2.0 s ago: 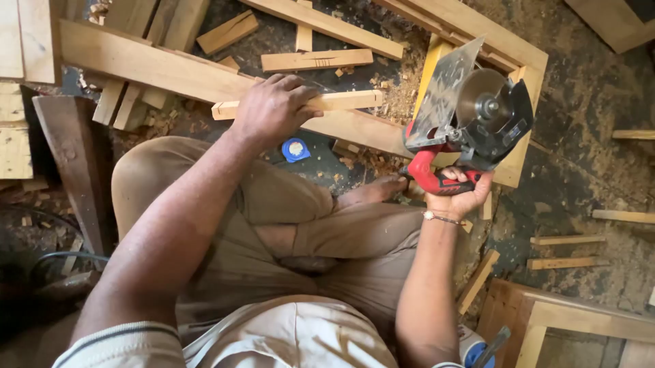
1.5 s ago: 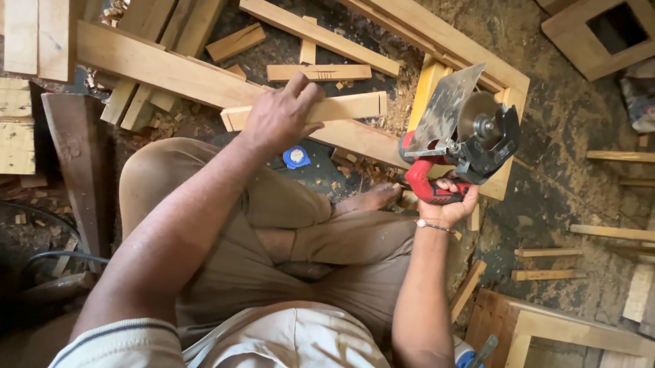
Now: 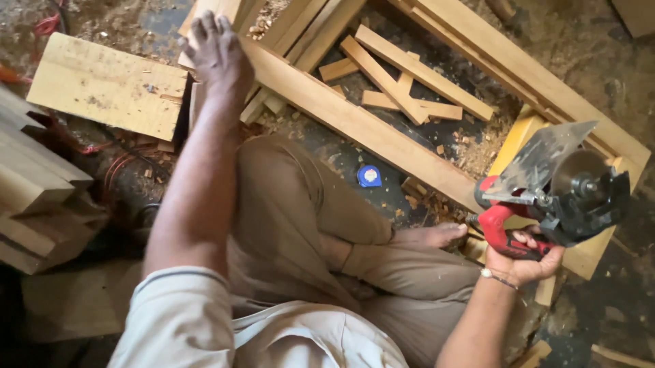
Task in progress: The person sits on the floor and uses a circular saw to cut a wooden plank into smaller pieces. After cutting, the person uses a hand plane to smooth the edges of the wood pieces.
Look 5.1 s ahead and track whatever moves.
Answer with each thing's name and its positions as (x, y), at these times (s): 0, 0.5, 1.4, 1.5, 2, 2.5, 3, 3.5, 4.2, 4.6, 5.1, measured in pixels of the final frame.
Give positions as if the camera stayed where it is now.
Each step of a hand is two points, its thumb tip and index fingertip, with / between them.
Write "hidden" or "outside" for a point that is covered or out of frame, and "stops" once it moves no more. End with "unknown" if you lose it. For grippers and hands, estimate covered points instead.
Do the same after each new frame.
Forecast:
red and black circular saw: (553, 194) (550, 183) (548, 185) (550, 188) (554, 190) (552, 189) (494, 204) (481, 203) (481, 192) (479, 190) (477, 188)
short wooden strip with a knot: (249, 14) (245, 7) (439, 102) (451, 106) (420, 118) (418, 121) (401, 123) (390, 122) (386, 122) stops
left hand: (233, 56)/(216, 12) (241, 58)/(239, 42) (414, 101)/(414, 91) (407, 126)/(406, 91) (386, 146)/(402, 126) (398, 150)/(408, 123) (400, 154)/(408, 126) stops
right hand: (562, 244)/(550, 222) (559, 230)/(546, 223) (557, 235)/(543, 221) (561, 239)/(546, 227) (568, 242)/(556, 230) (573, 247)/(560, 221) (515, 238)/(525, 226) (493, 233)/(494, 232) (495, 224)/(504, 216) (495, 222)/(496, 221) (499, 218)/(497, 212)

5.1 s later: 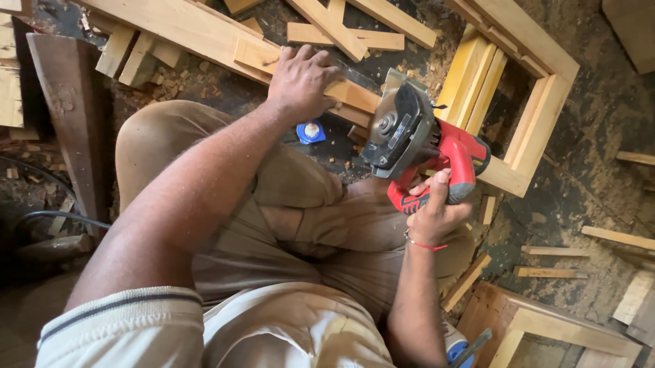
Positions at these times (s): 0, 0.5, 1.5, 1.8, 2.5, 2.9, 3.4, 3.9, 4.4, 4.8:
red and black circular saw: (422, 139) (422, 135) (438, 96) (490, 105) (490, 126) (495, 129) (494, 125) (496, 119) (494, 119) (489, 117)
short wooden strip with a knot: (310, 78) (311, 78) (307, 78) (308, 77) (335, 69) (339, 59) (345, 51) (289, 31) (306, 61) (309, 68)
left hand: (339, 109)/(342, 74) (339, 109)/(343, 76) (339, 110)/(343, 76) (334, 108)/(340, 71) (355, 83)/(357, 57) (357, 71)/(364, 53) (365, 71)/(361, 32) (299, 32)/(289, 43) (334, 93)/(334, 49) (334, 97)/(342, 68)
right hand: (445, 170)/(442, 162) (447, 166)/(452, 153) (473, 122)/(478, 110) (525, 169)/(513, 141) (496, 177)/(485, 166) (497, 178)/(487, 169) (497, 177)/(484, 173) (499, 170)/(484, 162) (509, 170)/(490, 165) (510, 174)/(496, 157)

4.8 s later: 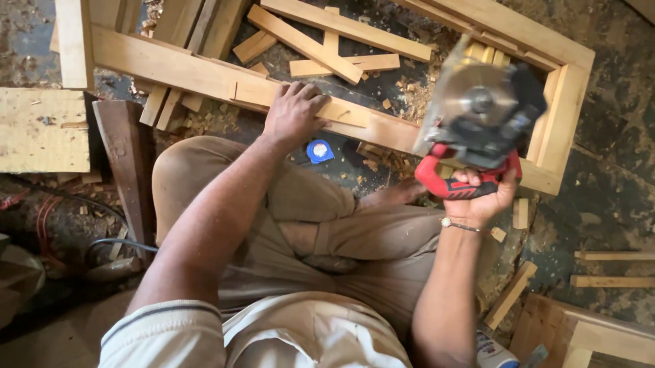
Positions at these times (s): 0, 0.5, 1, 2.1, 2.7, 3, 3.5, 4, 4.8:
red and black circular saw: (481, 118) (418, 156) (410, 155) (401, 146) (401, 141) (401, 135) (406, 108) (490, 105) (497, 122)
short wooden strip with a knot: (299, 103) (302, 106) (303, 106) (304, 109) (305, 109) (305, 108) (304, 109) (303, 106) (318, 107)
left hand: (326, 124)/(328, 98) (331, 127)/(333, 101) (332, 127)/(331, 96) (332, 131)/(333, 101) (333, 132)/(332, 101) (333, 132)/(332, 103) (332, 132)/(332, 103) (331, 128)/(336, 100) (345, 122)/(341, 88)
right hand: (517, 171)/(497, 156) (436, 184)/(446, 172) (431, 185)/(432, 186) (423, 176)/(425, 174) (425, 170)/(424, 169) (425, 162)/(431, 144) (434, 127)/(435, 121) (531, 159)/(515, 136) (518, 173)/(501, 163)

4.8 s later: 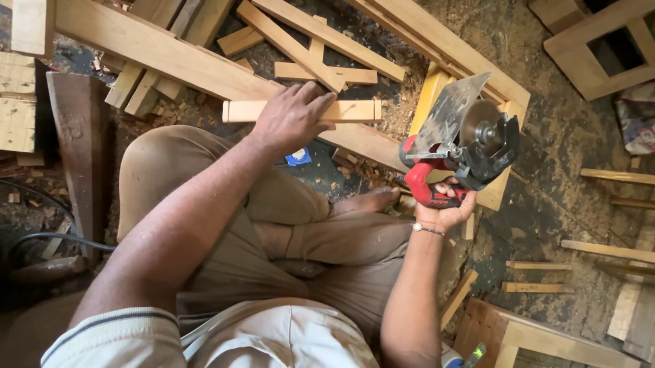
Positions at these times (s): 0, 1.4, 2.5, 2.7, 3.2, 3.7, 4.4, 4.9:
red and black circular saw: (461, 143) (450, 133) (460, 135) (457, 147) (399, 171) (390, 170) (388, 163) (385, 160)
short wooden strip with a knot: (302, 110) (277, 60) stops
short wooden strip: (32, 27) hidden (302, 108) (302, 110) (291, 111) (288, 109) (286, 108) (282, 108)
left hand: (332, 128)/(331, 94) outside (303, 130)/(311, 104) (304, 132)/(311, 104) (312, 137)/(321, 112) stops
right hand: (475, 190)/(462, 180) (464, 177)/(450, 163) (476, 189)/(461, 178) (485, 200)/(468, 179) (419, 199)/(423, 190) (407, 201)/(409, 200) (405, 193)/(406, 192) (403, 191)/(404, 190)

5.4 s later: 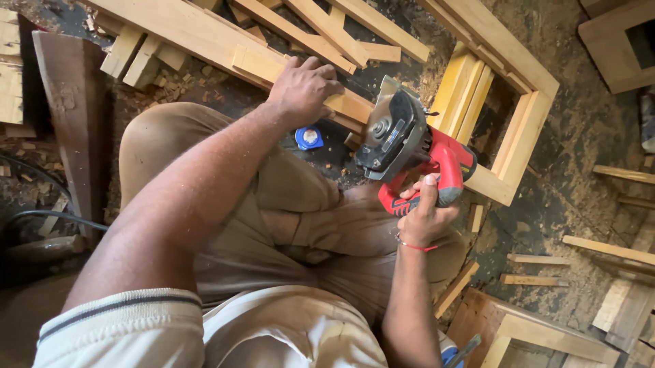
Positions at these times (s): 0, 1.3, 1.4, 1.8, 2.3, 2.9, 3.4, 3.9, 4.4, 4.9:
red and black circular saw: (411, 144) (482, 129) (480, 128) (479, 129) (479, 124) (480, 122) (482, 120) (444, 145) (415, 154) (411, 145)
short wooden strip: (306, 85) (334, 74) (335, 75) (342, 65) (294, 40) (293, 72) (299, 72) stops
left hand: (329, 117)/(341, 91) (338, 87)/(336, 65) (340, 86)/(337, 64) (343, 80)/(336, 52) (305, 41)/outside (309, 105)/(316, 60) (323, 102)/(334, 71) (328, 106)/(335, 76) stops
right hand: (431, 176)/(431, 175) (487, 182)/(472, 169) (486, 181)/(470, 168) (484, 180)/(472, 166) (484, 173)/(472, 161) (487, 173)/(476, 161) (488, 173)/(474, 162) (473, 179)/(474, 163) (432, 183)/(435, 175) (424, 177)/(428, 172)

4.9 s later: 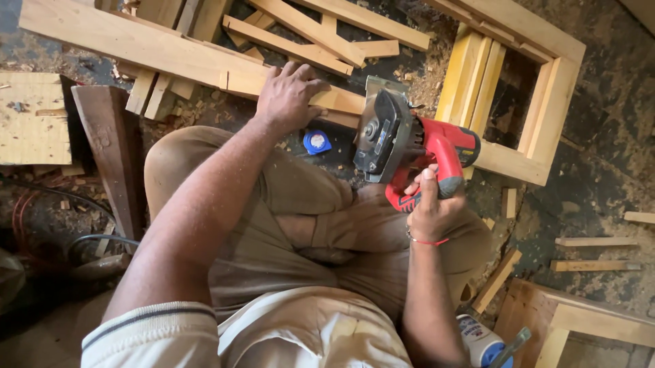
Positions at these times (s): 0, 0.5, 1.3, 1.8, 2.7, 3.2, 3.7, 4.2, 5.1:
red and black circular saw: (411, 141) (409, 135) (402, 129) (405, 113) (491, 113) stops
short wooden strip: (294, 91) (294, 90) (289, 91) (291, 94) (312, 87) (316, 88) (314, 72) (316, 87) (316, 91)
left hand: (324, 115)/(327, 85) (325, 117)/(327, 87) (323, 119)/(326, 89) (323, 121)/(327, 92) (311, 98)/(309, 74) (313, 101)/(309, 75) (307, 72)/(305, 70) (315, 104)/(319, 68) (299, 112)/(305, 72)
right hand: (429, 171)/(433, 166) (427, 165)/(433, 156) (427, 155)/(429, 151) (431, 136)/(437, 122) (504, 166)/(488, 164) (504, 169)/(490, 159) (502, 171)/(486, 160) (501, 170)/(486, 158) (506, 164)/(491, 155)

